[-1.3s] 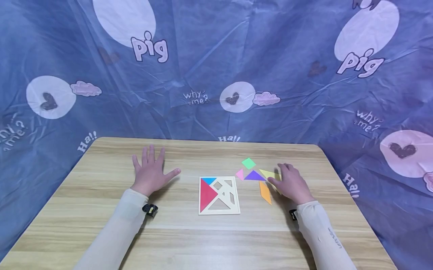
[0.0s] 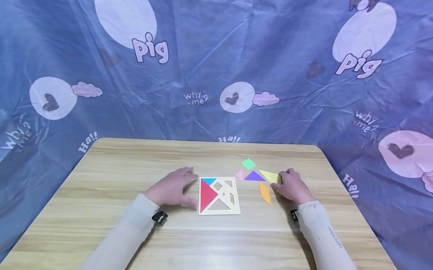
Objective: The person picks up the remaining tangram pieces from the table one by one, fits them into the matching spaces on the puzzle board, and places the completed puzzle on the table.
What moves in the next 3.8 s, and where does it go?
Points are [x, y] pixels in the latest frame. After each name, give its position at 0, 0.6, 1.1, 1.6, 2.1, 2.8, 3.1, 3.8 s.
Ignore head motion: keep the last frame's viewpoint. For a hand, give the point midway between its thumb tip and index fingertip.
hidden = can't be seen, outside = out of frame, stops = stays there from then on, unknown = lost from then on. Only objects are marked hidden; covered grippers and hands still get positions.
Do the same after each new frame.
large yellow triangle piece: [273, 178] [277, 179] [261, 173] [231, 193] [222, 200] stops
left hand: [201, 192] [210, 204] [210, 202] [211, 201] [211, 200] [212, 200] [212, 199] [212, 196]
right hand: [282, 183] [290, 178] [272, 172] [241, 191] [230, 197] [227, 199] stops

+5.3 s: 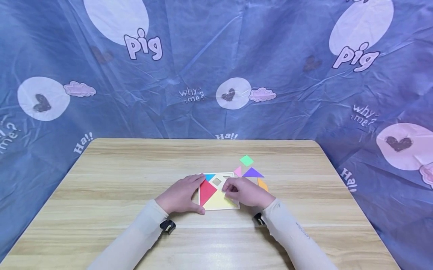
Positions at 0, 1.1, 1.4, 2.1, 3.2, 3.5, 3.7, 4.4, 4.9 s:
right hand: [230, 195] [267, 191] [269, 192] [269, 192] [267, 190] [264, 187] [264, 186] stops

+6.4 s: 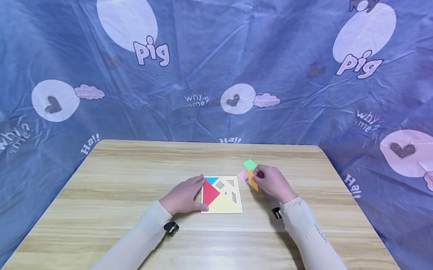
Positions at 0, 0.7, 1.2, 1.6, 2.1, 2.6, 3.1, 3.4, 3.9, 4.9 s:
orange parallelogram piece: [252, 180] [241, 186] [234, 193] [234, 195] [234, 197] stops
right hand: [259, 179] [247, 186] [241, 193] [241, 194] [240, 196] [241, 197] [241, 198] [241, 198] [241, 199] [251, 188]

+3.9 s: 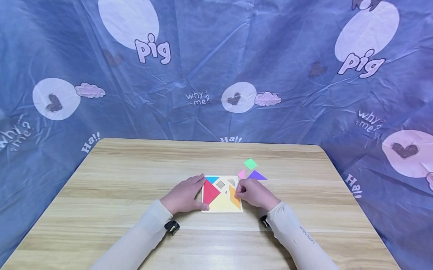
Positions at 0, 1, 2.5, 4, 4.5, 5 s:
right hand: [241, 198] [251, 187] [260, 164] [262, 166] [259, 167] [261, 164]

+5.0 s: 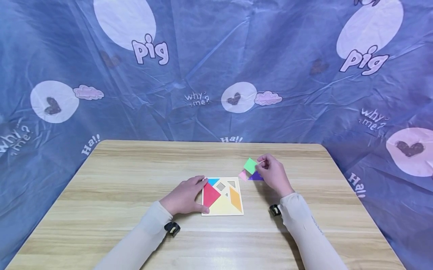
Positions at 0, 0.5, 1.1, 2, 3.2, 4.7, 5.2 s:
green square piece: [250, 166] [249, 167] [252, 167] [248, 167] [243, 170] [224, 186] [221, 186]
right hand: [263, 165] [262, 168] [264, 169] [260, 170] [254, 171] [233, 183] [231, 184]

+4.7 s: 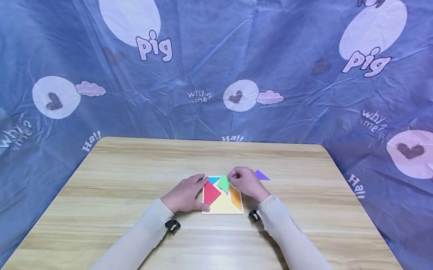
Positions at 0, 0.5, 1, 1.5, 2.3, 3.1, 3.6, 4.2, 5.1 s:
right hand: [233, 181] [231, 182] [230, 185] [230, 186] [229, 188] [228, 192] [233, 183] [254, 174] [251, 181]

